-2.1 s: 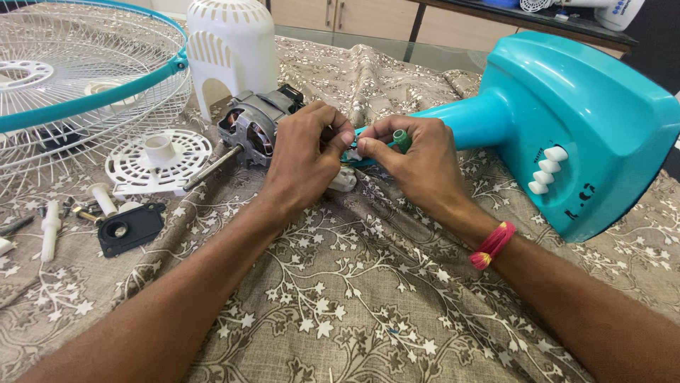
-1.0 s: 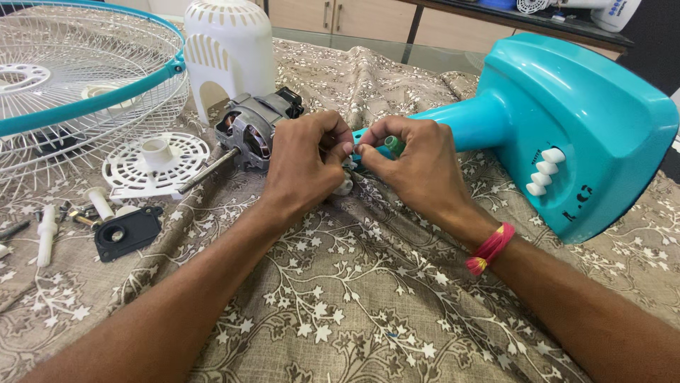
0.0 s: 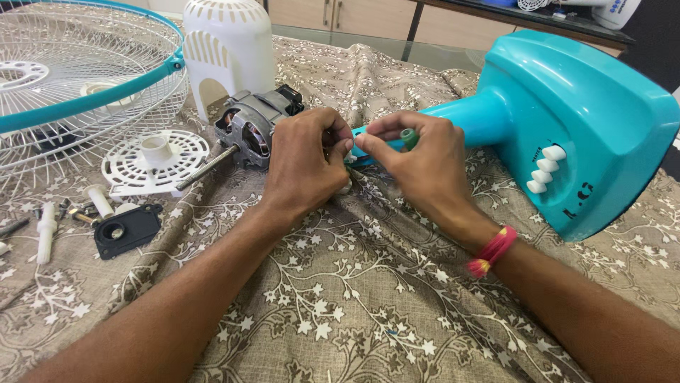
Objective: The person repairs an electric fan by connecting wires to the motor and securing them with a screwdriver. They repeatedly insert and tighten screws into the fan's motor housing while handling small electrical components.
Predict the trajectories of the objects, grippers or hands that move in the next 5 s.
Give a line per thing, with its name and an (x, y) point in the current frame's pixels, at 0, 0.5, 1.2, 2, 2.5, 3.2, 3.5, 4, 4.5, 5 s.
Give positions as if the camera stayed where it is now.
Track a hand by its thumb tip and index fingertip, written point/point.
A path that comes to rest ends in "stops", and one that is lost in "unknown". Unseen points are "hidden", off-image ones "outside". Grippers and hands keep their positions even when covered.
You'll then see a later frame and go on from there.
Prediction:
green-handled screwdriver: (409, 138) (403, 134) (394, 137) (405, 139) (403, 139) (393, 143) (390, 146) (400, 141) (405, 142) (389, 144)
left hand: (345, 147)/(341, 142) (351, 143)/(344, 139) (349, 135)/(351, 133) (348, 132)/(344, 136) (348, 136)/(339, 137) (350, 147)/(346, 145) (355, 150)/(344, 146) (352, 142)/(345, 139) stops

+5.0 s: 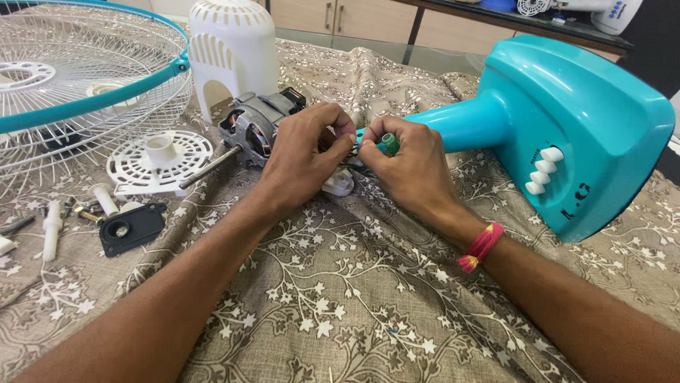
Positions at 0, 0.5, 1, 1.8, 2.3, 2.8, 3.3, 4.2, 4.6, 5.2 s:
green-handled screwdriver: (389, 144) (410, 134) (391, 145) (402, 150) (411, 137) (391, 148) (413, 140) (404, 140) (405, 140) (390, 143)
left hand: (351, 138)/(345, 134) (342, 124)/(336, 122) (348, 133)/(341, 129) (349, 134)/(341, 130) (351, 132)/(342, 132) (350, 135)/(342, 131) (350, 130)/(342, 128) (357, 139)/(354, 136) (352, 146)/(347, 138) (349, 146)/(338, 143)
right hand: (363, 143)/(369, 146) (369, 136)/(371, 113) (358, 139)/(364, 135) (360, 150)/(361, 133) (373, 126)/(385, 152) (363, 140)/(370, 138) (372, 133)/(387, 162) (360, 145)/(361, 140) (358, 149)/(359, 147) (354, 145)/(354, 151)

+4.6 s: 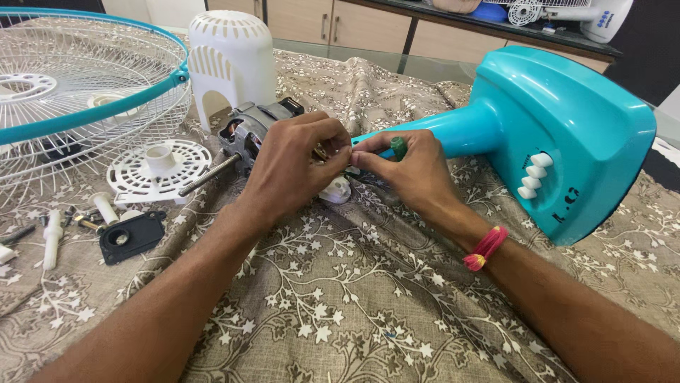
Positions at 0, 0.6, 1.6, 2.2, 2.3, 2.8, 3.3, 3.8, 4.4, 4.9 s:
green-handled screwdriver: (398, 147) (384, 149) (370, 152) (384, 145) (389, 142) (394, 133) (405, 131) (403, 132) (400, 131) (401, 137)
left hand: (347, 154)/(343, 146) (344, 153)/(334, 150) (334, 140)/(323, 150) (340, 125)/(322, 136) (343, 126)/(325, 141) (349, 148)/(343, 147) (345, 142)/(343, 135) (353, 141)/(350, 132) (346, 131)/(340, 133) (346, 133)/(345, 135)
right hand: (353, 156)/(354, 154) (349, 152)/(350, 158) (337, 153)/(335, 164) (347, 139)/(345, 147) (353, 137)/(349, 147) (363, 132)/(359, 143) (371, 130)/(370, 134) (363, 135)/(363, 144) (364, 139)/(358, 136) (356, 139)/(352, 131)

